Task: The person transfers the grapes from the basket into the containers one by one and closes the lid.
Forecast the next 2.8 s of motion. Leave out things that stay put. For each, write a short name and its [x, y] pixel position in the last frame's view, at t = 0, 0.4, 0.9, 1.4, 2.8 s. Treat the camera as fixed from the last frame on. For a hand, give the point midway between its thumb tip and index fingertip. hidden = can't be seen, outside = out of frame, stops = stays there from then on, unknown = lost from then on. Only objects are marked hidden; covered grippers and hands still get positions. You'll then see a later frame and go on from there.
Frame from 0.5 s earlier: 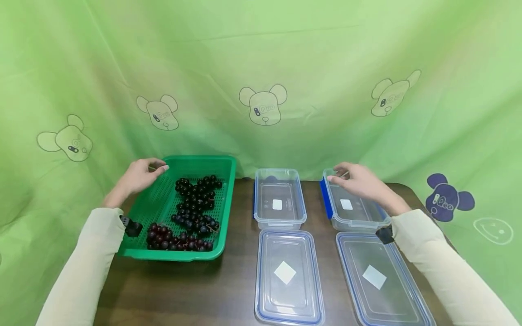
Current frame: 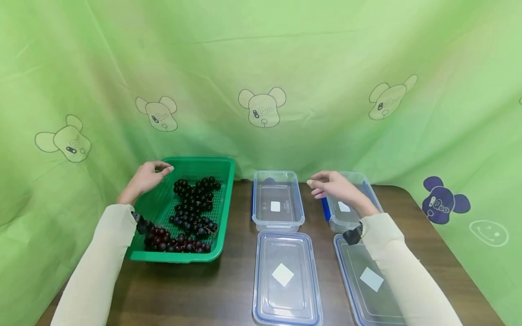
left hand: [187, 167] [195, 171] [206, 180] [211, 184] [211, 193]
right hand: [323, 182] [316, 188] [314, 193] stops

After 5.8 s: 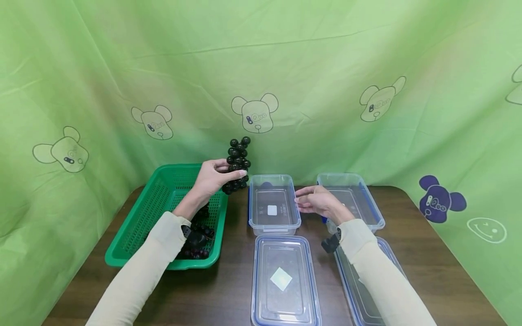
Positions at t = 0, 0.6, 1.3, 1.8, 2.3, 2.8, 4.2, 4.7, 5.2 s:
bunch of dark grapes: [237, 166] [258, 169] [271, 186] [273, 198] [277, 205] [276, 209] [277, 212] stops
left hand: [250, 165] [275, 170] [286, 186] [293, 195] [298, 202] [299, 209] [298, 214] [285, 203] [255, 183]

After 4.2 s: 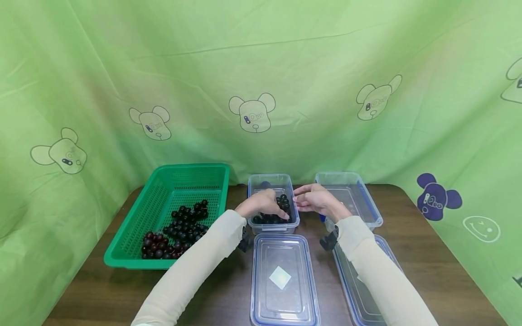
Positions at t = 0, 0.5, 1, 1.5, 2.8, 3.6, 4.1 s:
left hand: [297, 213] [283, 202] [253, 183] [222, 187] [209, 211] stops

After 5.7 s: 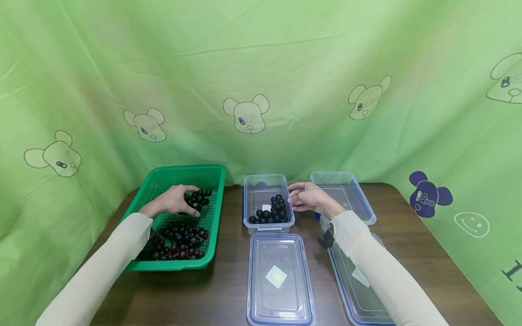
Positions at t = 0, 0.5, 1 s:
bunch of dark grapes: [193, 199] [189, 187] [189, 171]
left hand: [214, 201] [209, 185] [205, 166]

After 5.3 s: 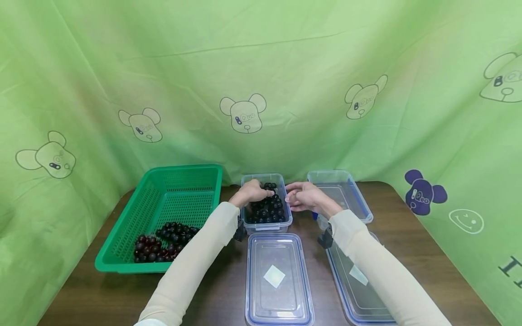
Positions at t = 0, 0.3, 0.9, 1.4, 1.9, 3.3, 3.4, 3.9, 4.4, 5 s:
left hand: [281, 191] [278, 188] [262, 176] [245, 183] [226, 203] [203, 239] stops
right hand: [300, 195] [300, 195] [301, 196] [302, 195] [326, 176] [373, 184] [373, 185] stops

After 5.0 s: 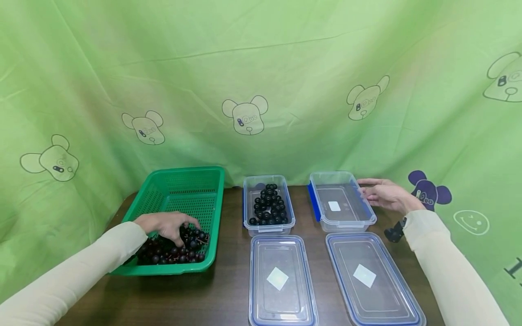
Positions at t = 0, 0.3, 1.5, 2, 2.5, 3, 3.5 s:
bunch of blue-black grapes with stem: [188, 237] [188, 237] [186, 232] [184, 218] [193, 200] [204, 175] [228, 162]
left hand: [205, 240] [205, 240] [204, 234] [203, 217] [210, 199] [219, 173] [243, 158]

